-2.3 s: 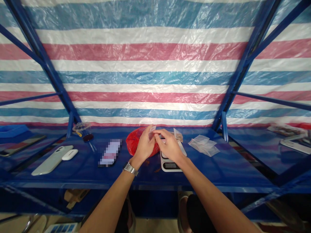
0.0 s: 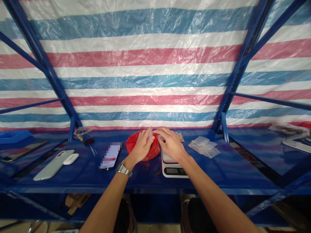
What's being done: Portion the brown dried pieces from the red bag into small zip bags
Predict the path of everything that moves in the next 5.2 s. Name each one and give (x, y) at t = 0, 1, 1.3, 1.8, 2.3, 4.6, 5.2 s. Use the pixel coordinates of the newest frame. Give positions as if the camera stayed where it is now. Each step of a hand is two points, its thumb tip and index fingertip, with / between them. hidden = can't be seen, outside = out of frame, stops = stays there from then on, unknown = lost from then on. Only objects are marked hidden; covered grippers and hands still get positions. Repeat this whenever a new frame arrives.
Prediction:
small clear zip bag: (151, 134) (136, 140) (136, 141) (134, 142) (132, 143) (132, 150) (132, 151)
left hand: (153, 137)/(153, 128) (141, 139)/(137, 140) (141, 143)/(136, 143) unknown
right hand: (159, 137)/(152, 132) (147, 146)/(143, 145) (152, 145)/(147, 143) (151, 150)/(144, 149) (148, 146)/(144, 143) (152, 148)/(149, 142) (149, 148)/(147, 144)

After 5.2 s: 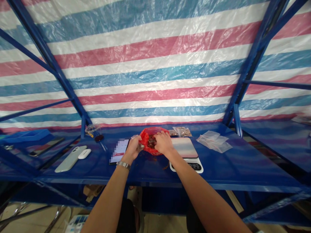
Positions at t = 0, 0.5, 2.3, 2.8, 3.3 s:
small clear zip bag: (139, 146) (137, 147) (135, 136) (142, 144) hidden
left hand: (142, 140)/(140, 139) (141, 138)/(138, 138) (140, 135)/(137, 136) (147, 148)/(143, 145) unknown

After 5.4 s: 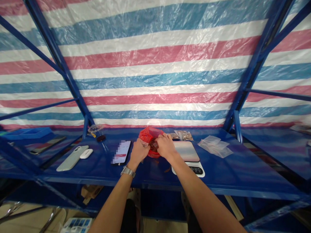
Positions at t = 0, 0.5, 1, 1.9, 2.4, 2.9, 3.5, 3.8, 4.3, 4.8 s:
small clear zip bag: (144, 146) (148, 149) (143, 142) (144, 148) (144, 148) (143, 148) (149, 141) (149, 140) (144, 137) (163, 134)
left hand: (148, 146)/(144, 144) (154, 149)/(151, 147) (147, 142)/(145, 141) (149, 145)/(143, 143) unknown
right hand: (159, 145)/(156, 142) (158, 148)/(155, 147) (160, 143)/(154, 140) (160, 147)/(154, 143) (161, 147)/(157, 143) (160, 145)/(155, 142) (156, 139)/(150, 134) (156, 140)/(147, 135) (160, 142)/(154, 135) (168, 129)/(165, 130)

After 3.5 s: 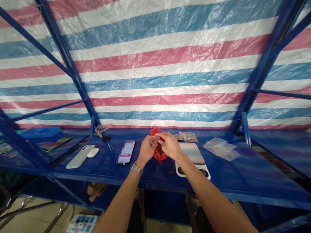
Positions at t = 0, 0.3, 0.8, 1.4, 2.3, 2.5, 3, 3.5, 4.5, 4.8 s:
small clear zip bag: (153, 142) (153, 141) (148, 138) (168, 135) (190, 151) (190, 151) (190, 151) (189, 151) (163, 142) (159, 145)
left hand: (156, 144)/(154, 142) (157, 145)/(154, 141) (152, 141)/(147, 134) (172, 139)/(166, 126) (168, 139)/(172, 139) (165, 140)/(169, 139) (164, 139)/(169, 138) (172, 144)/(176, 143) (167, 143)/(167, 147) (163, 147)/(165, 150)
right hand: (160, 140)/(154, 135) (161, 141)/(151, 135) (164, 143)/(158, 136) (173, 130)/(170, 132) (195, 134)/(191, 135) (192, 135)/(190, 137) (193, 138)/(192, 141) (192, 139)/(189, 142) (165, 135)/(164, 136) (161, 140)/(158, 141)

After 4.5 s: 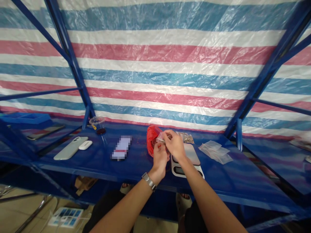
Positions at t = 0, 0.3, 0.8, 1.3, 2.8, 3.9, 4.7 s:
small clear zip bag: (161, 140) (155, 144) (157, 143) (162, 135) (192, 150) (192, 152) (185, 142)
left hand: (165, 142)/(165, 145) (161, 146)/(162, 148) (161, 144)/(163, 147) (161, 138)/(159, 133) (167, 143)/(169, 138) (169, 146)/(173, 143) (177, 138)/(178, 137)
right hand: (164, 133)/(162, 135) (160, 138)/(156, 139) (162, 137)/(159, 139) (166, 132)/(165, 131) (195, 138)/(191, 139) (183, 140)/(181, 142) (181, 134)/(183, 133)

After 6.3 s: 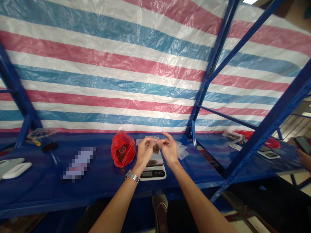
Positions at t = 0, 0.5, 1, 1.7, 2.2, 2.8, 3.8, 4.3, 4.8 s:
red plastic bag of brown dried pieces: (123, 150) (123, 150) (123, 150) (123, 150) (123, 150) (123, 150) (121, 151) (121, 156) (119, 150)
small clear zip bag: (155, 146) (157, 146) (163, 139) (151, 139) (156, 140) stops
small clear zip bag: hidden hidden hidden hidden (174, 144) (137, 143) (100, 145) (111, 154) (108, 152)
left hand: (154, 140)/(155, 141) (155, 142)/(156, 144) (138, 137)/(140, 134) (135, 141)/(140, 139) (136, 142)/(141, 143) (140, 149)/(140, 136) (103, 149)/(101, 146) (111, 155)/(113, 152) (102, 156)/(110, 153)
right hand: (157, 141)/(162, 133) (156, 142)/(159, 134) (165, 133)/(167, 128) (158, 134)/(155, 134) (177, 144)/(174, 141) (137, 147)/(135, 136) (131, 152)/(135, 156) (135, 157)/(126, 155) (136, 152)/(126, 137)

